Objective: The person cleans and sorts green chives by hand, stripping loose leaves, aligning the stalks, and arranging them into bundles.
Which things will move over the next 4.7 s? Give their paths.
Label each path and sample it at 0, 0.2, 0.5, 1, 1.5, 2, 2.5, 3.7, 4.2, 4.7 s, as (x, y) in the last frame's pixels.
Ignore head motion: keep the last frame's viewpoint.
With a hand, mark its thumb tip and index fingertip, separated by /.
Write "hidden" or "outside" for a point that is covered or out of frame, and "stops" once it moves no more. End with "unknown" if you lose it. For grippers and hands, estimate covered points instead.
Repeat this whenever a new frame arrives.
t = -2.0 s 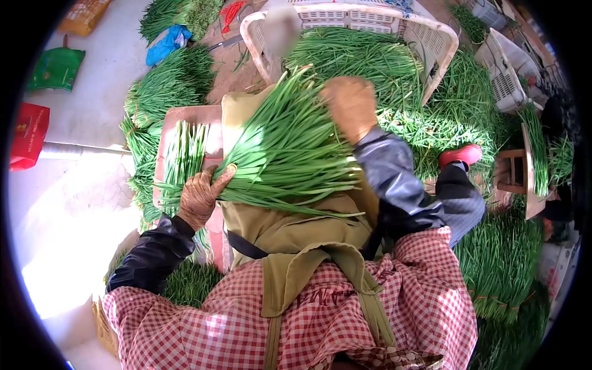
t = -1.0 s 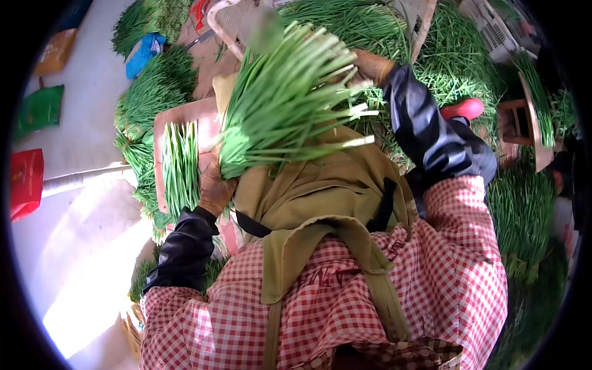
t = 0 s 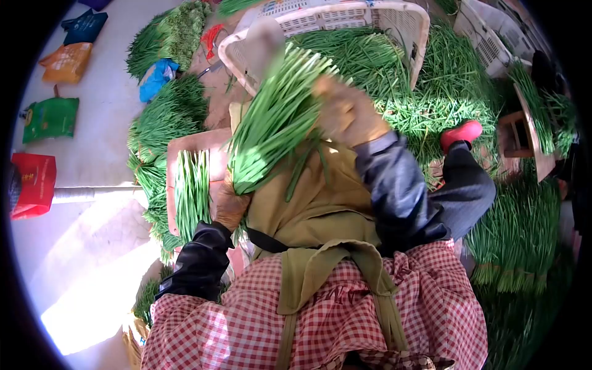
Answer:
large bunch of green chives: (273, 118) (281, 121) (287, 121) (261, 121) (262, 120) (289, 85) (362, 73) (359, 175) (350, 175) (351, 179)
left hand: (253, 184)/(248, 166) (251, 180)/(249, 165) (254, 183)/(252, 166) (241, 191)/(244, 185) (241, 193)/(246, 185) (233, 58)/(255, 45) (232, 131)/(269, 60) (330, 154)/(346, 162) (316, 142)/(339, 149) (329, 153)/(341, 157)
right hand: (331, 87)/(323, 99) (402, 62)/(394, 66) (326, 83)/(333, 73) (382, 83)/(384, 78) (330, 62)/(335, 60) (360, 132)/(351, 134) (343, 98)/(315, 93) (447, 91)/(439, 100) (447, 129)/(453, 133) (362, 92)/(356, 94)

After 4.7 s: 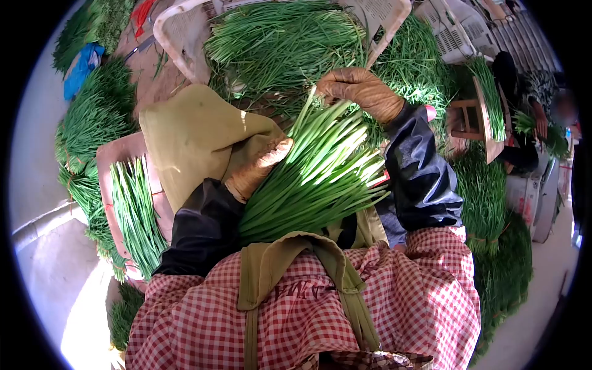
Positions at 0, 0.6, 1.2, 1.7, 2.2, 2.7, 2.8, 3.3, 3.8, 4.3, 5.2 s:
large bunch of green chives: (310, 176) (321, 187) (323, 182) (316, 182) (317, 178) (315, 176) (314, 175) (318, 175) (326, 185) (301, 174) (298, 166)
left hand: (285, 148)/(297, 151) (311, 163)/(322, 151) (310, 166)/(304, 143) (297, 152)/(305, 151) (293, 144)/(297, 153) (286, 146)/(292, 144) (286, 145)/(294, 141) (291, 143)/(300, 149) (300, 162)/(310, 159) (300, 163)/(292, 136) (275, 144)/(283, 140)
right hand: (329, 83)/(319, 83) (348, 71)/(334, 67) (392, 84)/(389, 79) (329, 97)/(325, 98) (406, 62)/(414, 67) (321, 115)/(306, 109) (320, 110)/(306, 106) (323, 92)/(319, 98) (358, 102)/(345, 101) (335, 168)/(344, 158) (386, 111)/(388, 103)

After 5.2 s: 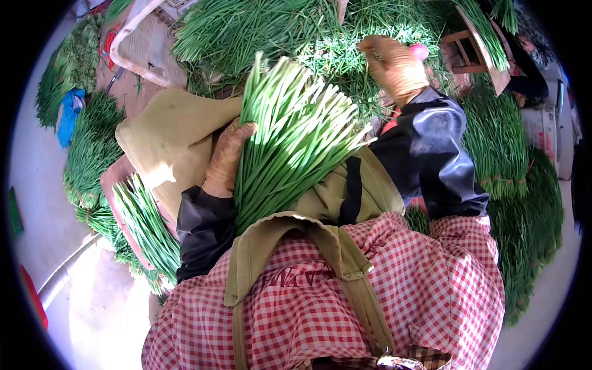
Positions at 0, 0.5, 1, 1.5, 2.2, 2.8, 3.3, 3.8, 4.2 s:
large bunch of green chives: (282, 143) (274, 146) (273, 150) (274, 152) (269, 155) (273, 152) (285, 151) (297, 145) (302, 155)
left hand: (249, 127)/(260, 120) (238, 119)/(250, 118) (248, 137)/(246, 113) (245, 138)/(247, 117) (236, 139)/(242, 129) (239, 138)/(248, 129) (264, 138)/(271, 127) (265, 148)/(271, 126) (260, 136)/(258, 108)
right hand: (368, 58)/(368, 49) (322, 97)/(315, 92) (312, 112)/(325, 92) (313, 97)/(307, 96) (270, 99)/(274, 97) (306, 119)/(307, 117) (320, 95)/(318, 94) (348, 75)/(314, 84) (349, 51)/(287, 59)

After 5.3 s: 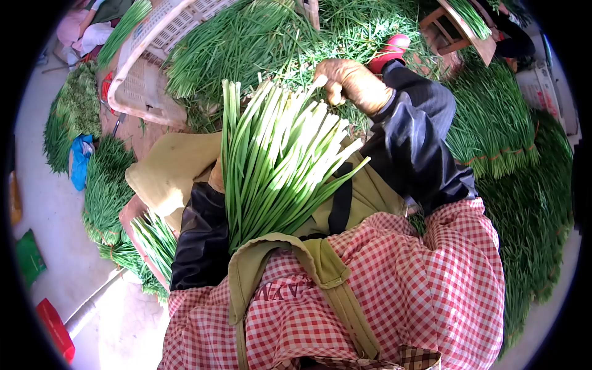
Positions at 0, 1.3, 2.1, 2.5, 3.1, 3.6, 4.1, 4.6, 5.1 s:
large bunch of green chives: (276, 166) (270, 168) (253, 199) (270, 122) (190, 171) (194, 154) (194, 149) (201, 135) (204, 139)
left hand: (240, 139)/(265, 144) (241, 139)/(261, 139) (247, 156)/(260, 139) (140, 208)/(164, 184) (127, 265)/(134, 250) (154, 200)/(151, 191) (152, 227)/(131, 207) (129, 118)/(129, 106) (135, 75)/(141, 68)
right hand: (321, 74)/(319, 79) (288, 104)/(268, 75) (257, 125)/(252, 119) outside (199, 262)/(199, 256) (190, 258)/(187, 251) (188, 253)/(182, 246) (186, 254)/(179, 248) (190, 259)/(186, 250)

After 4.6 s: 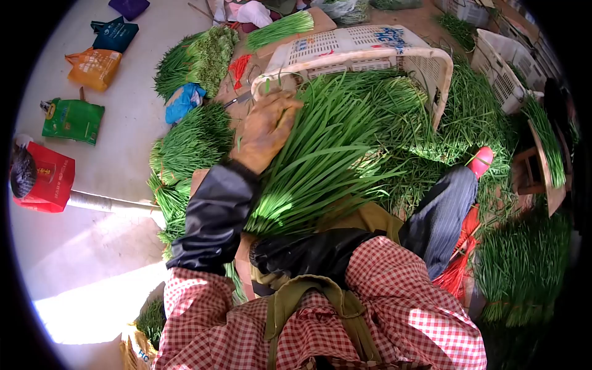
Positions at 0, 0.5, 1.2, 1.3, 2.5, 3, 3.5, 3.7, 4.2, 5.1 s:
large bunch of green chives: (313, 162) (313, 167) (286, 170) (285, 170) (301, 176) (317, 169) (154, 221) (134, 230) (200, 233) (206, 226)
left hand: (295, 114)/(296, 105) (307, 84)/(312, 82) (288, 35)/(295, 23) (363, 44)/(367, 27) (333, 131)/(335, 124) (239, 55)/(234, 26) (175, 195)/(150, 179) (147, 223)/(113, 209) (210, 215)/(186, 212) (206, 217)/(188, 214)
right hand: (236, 241)/(234, 233) (239, 248)/(240, 238) (233, 245)/(235, 236) (233, 245)/(235, 236) (229, 235)/(232, 226) (246, 194)/(248, 193) (117, 204)/(114, 198) (100, 215)/(97, 212) (197, 183)/(197, 184) (236, 214)/(232, 215)

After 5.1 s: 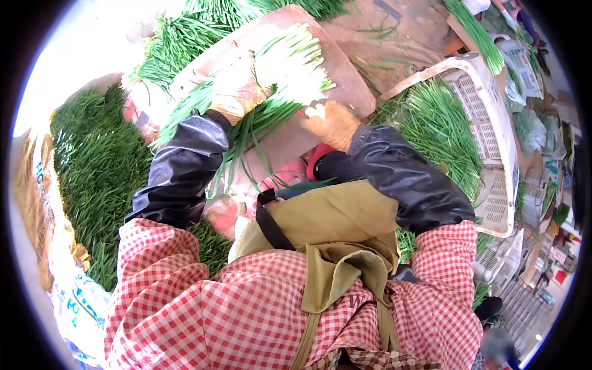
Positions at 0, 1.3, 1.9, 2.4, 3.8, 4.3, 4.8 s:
large bunch of green chives: (257, 92) (257, 91) (256, 98) (258, 97) (247, 106) stops
left hand: (270, 84)/(249, 51) (274, 90)/(254, 46) (274, 93)/(253, 52) (266, 80)/(254, 46) (248, 62)/(245, 62) (253, 50)/(253, 59) (251, 62)/(252, 56)
right hand: (313, 126)/(305, 121) (326, 121)/(324, 118) (329, 117)/(314, 111) (306, 101)/(303, 99) (254, 72)/(259, 64) (257, 63)/(260, 59) (257, 60)/(263, 59)

